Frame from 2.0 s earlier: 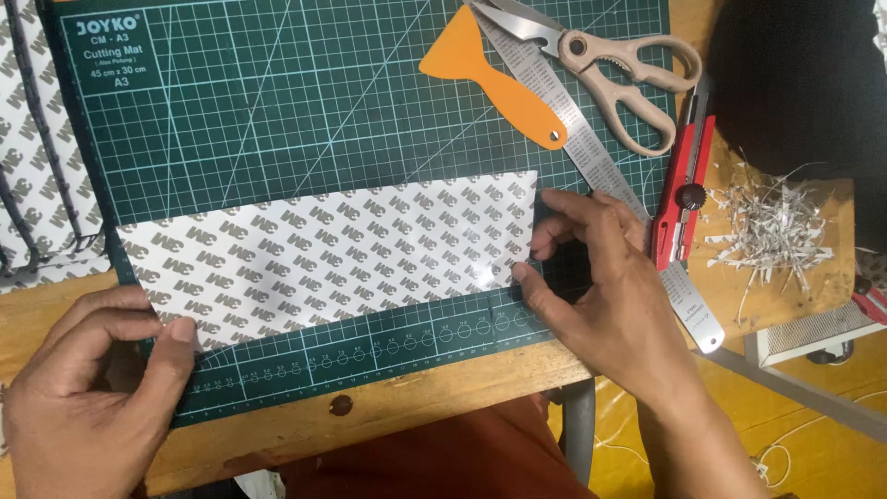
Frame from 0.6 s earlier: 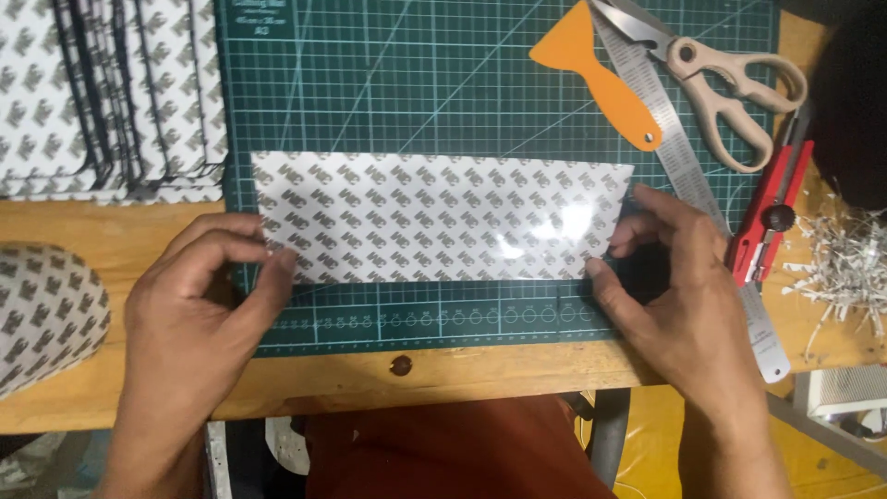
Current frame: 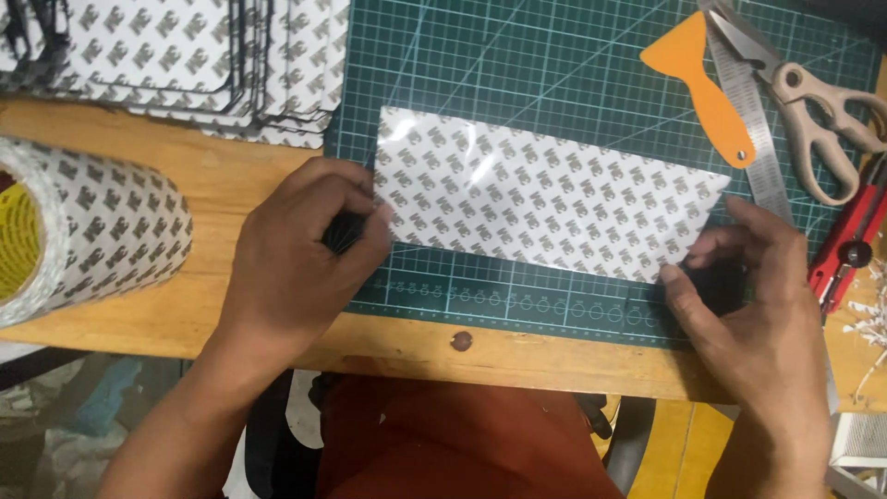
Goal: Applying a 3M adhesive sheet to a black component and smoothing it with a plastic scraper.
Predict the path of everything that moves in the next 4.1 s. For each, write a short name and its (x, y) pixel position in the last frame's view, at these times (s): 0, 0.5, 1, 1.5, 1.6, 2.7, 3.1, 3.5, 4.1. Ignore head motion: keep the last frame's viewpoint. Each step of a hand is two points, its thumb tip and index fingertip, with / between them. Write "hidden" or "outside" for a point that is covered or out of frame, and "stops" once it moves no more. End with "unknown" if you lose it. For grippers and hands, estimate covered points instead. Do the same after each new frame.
left hand: (382, 213)/(370, 229) (380, 215)/(371, 233) (375, 222)/(358, 236) (376, 219)/(360, 235) (374, 219)/(359, 235) (367, 219)/(343, 239) (363, 219)/(344, 240) (372, 221)/(350, 241) (374, 218)/(355, 236)

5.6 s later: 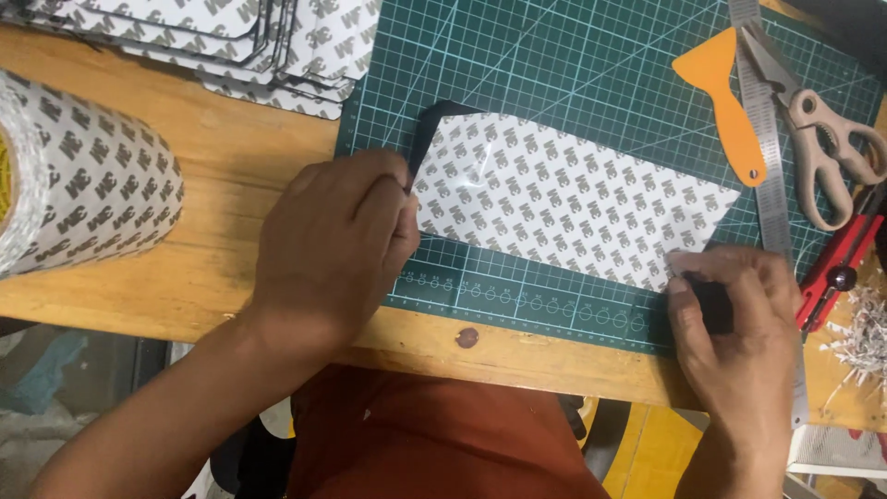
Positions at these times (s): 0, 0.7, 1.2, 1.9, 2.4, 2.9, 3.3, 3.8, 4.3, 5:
left hand: (395, 197)/(385, 228) (406, 194)/(398, 213) (412, 200)/(401, 216) (410, 198)/(400, 220) (415, 199)/(403, 215) (413, 197)/(400, 219) (409, 199)/(398, 218) (398, 194)/(396, 213) (407, 199)/(399, 217) (414, 202)/(400, 219)
right hand: (674, 287)/(683, 263) (681, 277)/(680, 263) (687, 275)/(679, 238) (683, 272)/(688, 216) (682, 276)/(694, 220) (637, 270)/(690, 219) (636, 270)/(685, 221) (632, 275)/(686, 228) (636, 272)/(667, 225) (625, 271)/(620, 213)

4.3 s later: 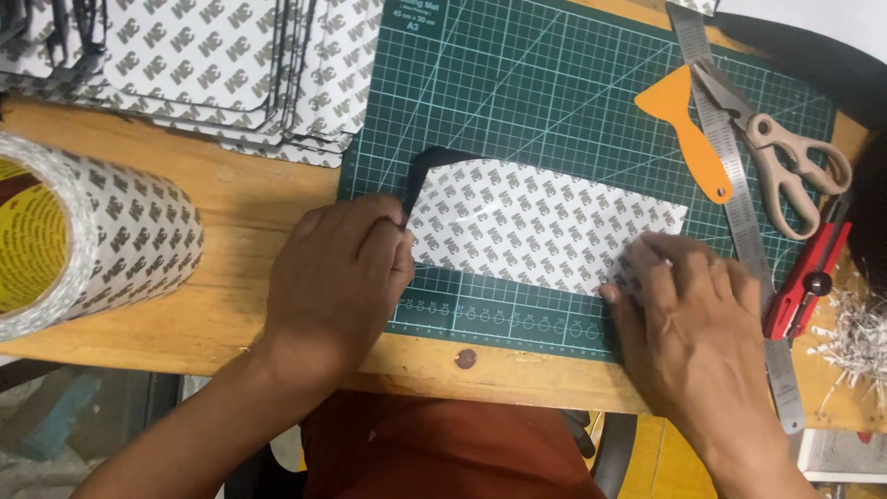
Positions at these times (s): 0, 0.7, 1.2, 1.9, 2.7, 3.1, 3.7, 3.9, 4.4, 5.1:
left hand: (397, 235)/(390, 252) (403, 238)/(391, 254) (404, 240)/(393, 253) (394, 242)/(395, 253) (400, 249)/(410, 234) (398, 247)/(383, 259) (398, 237)/(378, 252) stops
right hand: (611, 290)/(635, 245) (599, 290)/(589, 238) (579, 283)/(579, 223) (567, 287)/(558, 233) (578, 289)/(556, 235) (582, 290)/(557, 236) (572, 286)/(556, 233) (567, 286)/(556, 233) (567, 290)/(542, 231) (565, 294)/(534, 235)

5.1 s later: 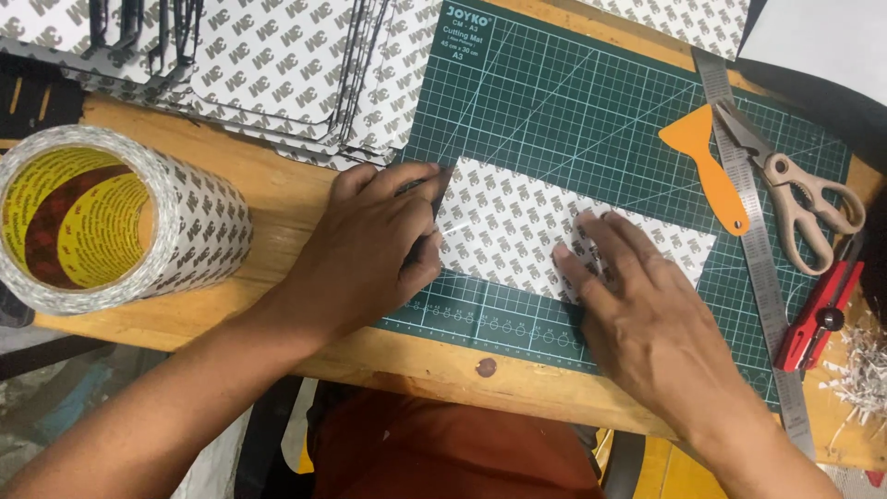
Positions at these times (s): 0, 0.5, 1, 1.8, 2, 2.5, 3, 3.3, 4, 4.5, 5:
right hand: (583, 310)/(558, 251) (584, 299)/(573, 227) (562, 273)/(551, 220) (572, 293)/(515, 229) (562, 299)/(509, 239) (548, 302)/(488, 251) (559, 305)/(475, 263) (533, 291)/(490, 231) (539, 285)/(526, 207) (567, 286)/(570, 204) (718, 207)/(735, 163)

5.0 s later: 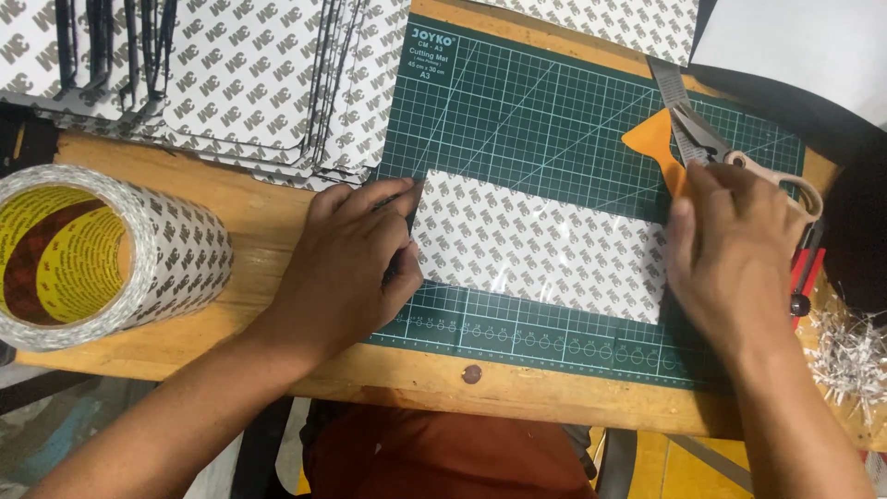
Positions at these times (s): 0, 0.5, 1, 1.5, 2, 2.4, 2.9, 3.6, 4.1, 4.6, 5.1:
orange plastic scraper: (667, 161) (680, 161) (587, 280) (561, 220) (591, 260) (631, 220) (690, 230) (658, 260) (580, 261) (524, 233) (512, 224)
left hand: (409, 249)/(393, 266) (408, 250)/(392, 267) (405, 255)/(394, 270) (402, 255)/(389, 271) (402, 256)/(386, 273) (403, 259)/(391, 271) (403, 256)/(390, 269) (407, 256)/(390, 270) (400, 255)/(392, 268) (404, 250)/(395, 259) (403, 247)/(404, 243)
right hand: (679, 206)/(692, 164) (685, 190)/(717, 170) (590, 316)/(584, 289) (554, 244)/(561, 194) (587, 290)/(588, 238) (614, 240)/(629, 191) (684, 256)/(679, 204) (663, 298)/(644, 243) (594, 299)/(576, 250) (536, 275)/(510, 214) (526, 257)/(497, 204)

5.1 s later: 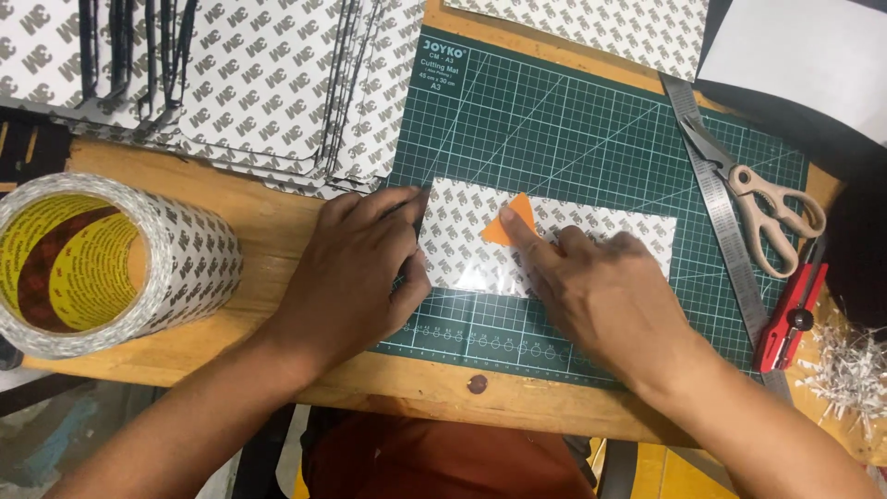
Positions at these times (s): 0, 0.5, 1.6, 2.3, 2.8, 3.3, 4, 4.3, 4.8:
white 3M adhesive sheet: (545, 243) (545, 242) (539, 224) (540, 241) (536, 246) (529, 242) stops
orange plastic scraper: (524, 234) (517, 225) (577, 176) (600, 209) (608, 239) stops
left hand: (416, 256)/(416, 251) (419, 255)/(410, 253) (417, 253)/(408, 256) (420, 257)/(412, 255) (422, 261)/(404, 277) (420, 265)/(408, 272) (416, 250)/(402, 264) stops
right hand: (536, 266)/(508, 214) (517, 261)/(499, 198) (555, 189)/(583, 178) (599, 244)/(610, 189) (479, 228)/(474, 175) (452, 224)/(440, 170) (471, 219)/(476, 209) (475, 220)/(483, 214) (478, 224)/(480, 213)

